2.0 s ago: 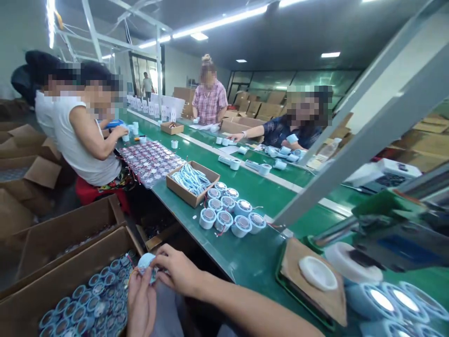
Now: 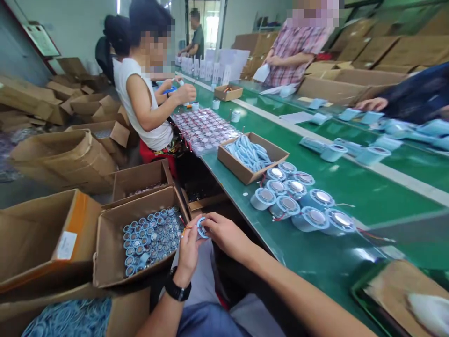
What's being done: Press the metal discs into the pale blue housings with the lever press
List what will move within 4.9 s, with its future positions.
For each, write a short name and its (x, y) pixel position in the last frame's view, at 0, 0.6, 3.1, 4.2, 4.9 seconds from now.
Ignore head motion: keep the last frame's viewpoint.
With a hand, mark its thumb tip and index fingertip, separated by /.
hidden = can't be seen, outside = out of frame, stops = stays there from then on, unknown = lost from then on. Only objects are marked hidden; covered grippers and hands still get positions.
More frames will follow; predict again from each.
pale blue housing with wires: (203, 227) (201, 227) (218, 211) (329, 254) (327, 254)
right hand: (208, 231)/(200, 227) (204, 231)/(198, 226) (217, 223)/(210, 206) (326, 255)/(314, 240) (317, 253)/(313, 238)

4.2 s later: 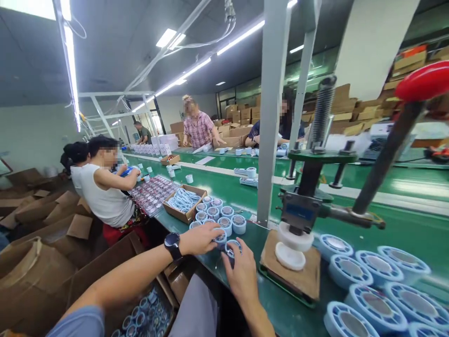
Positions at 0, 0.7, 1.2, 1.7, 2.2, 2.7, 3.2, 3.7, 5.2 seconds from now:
pale blue housing with wires: (232, 250) (233, 250) (229, 247) (256, 300) (259, 296) (234, 260) (233, 258) (234, 257) (259, 221)
pale blue slotted ring cap: hidden hidden (186, 213) (235, 262) (240, 263) (241, 263) (241, 262) (241, 261) hidden
press lever with red knob: (398, 136) (398, 136) (398, 136) (398, 136) (398, 136) (398, 136) (398, 136) (398, 136) (429, 185)
left hand: (213, 240)/(223, 231) (194, 181)/(194, 180) (188, 226)/(189, 213) (232, 271)/(244, 253) (242, 270)/(243, 247) (239, 271)/(245, 241) (241, 273)/(241, 241) (242, 273)/(244, 247) (233, 273)/(241, 277)
right hand: (227, 252)/(226, 246) (229, 253)/(227, 245) (230, 255)/(236, 244) (257, 300)/(272, 284) (260, 301)/(272, 284) (240, 274)/(251, 253) (237, 271)/(256, 253) (244, 276)/(245, 249) (384, 179)/(393, 137)

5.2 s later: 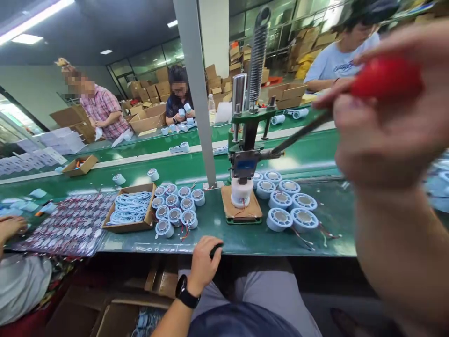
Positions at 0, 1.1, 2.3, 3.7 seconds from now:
pale blue housing with wires: (241, 194) (360, 237) (249, 238) (222, 237)
pale blue slotted ring cap: hidden hidden (213, 237) (222, 234)
press lever with red knob: (330, 114) (288, 86) stops
left hand: (218, 247)/(224, 244) (145, 203)/(143, 204) (216, 249)/(216, 236) (225, 240)/(221, 221)
right hand: (329, 114)/(342, 69) (338, 225)/(371, 212) (247, 246)/(240, 237) (228, 242)/(220, 222)

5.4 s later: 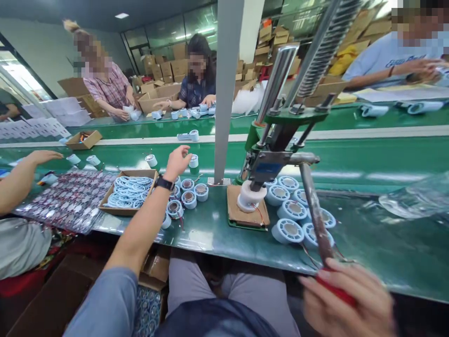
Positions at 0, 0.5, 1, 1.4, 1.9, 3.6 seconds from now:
pale blue housing with wires: (250, 198) (250, 198) (250, 198) (255, 193) (285, 242) (316, 224)
pale blue housing with wires: (193, 161) (206, 157) (220, 214) (221, 212) (221, 212) (230, 236)
pale blue slotted ring cap: hidden hidden hidden hidden (148, 177) (231, 232)
press lever with red knob: hidden (356, 64) (364, 68) stops
left hand: (191, 154)/(191, 147) (199, 161)/(198, 154) (226, 209)/(213, 202) (139, 190)/(139, 190) (151, 181)/(148, 181) (229, 242)/(234, 213)

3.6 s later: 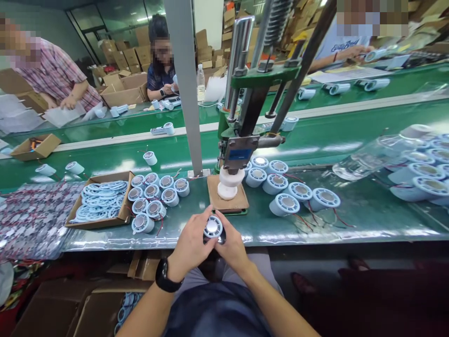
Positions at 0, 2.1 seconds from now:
pale blue housing with wires: (213, 229) (227, 184)
pale blue housing with wires: (182, 187) (195, 189)
left hand: (212, 236)/(214, 207) (197, 191)/(191, 182)
right hand: (213, 233)/(215, 212) (299, 102)/(325, 50)

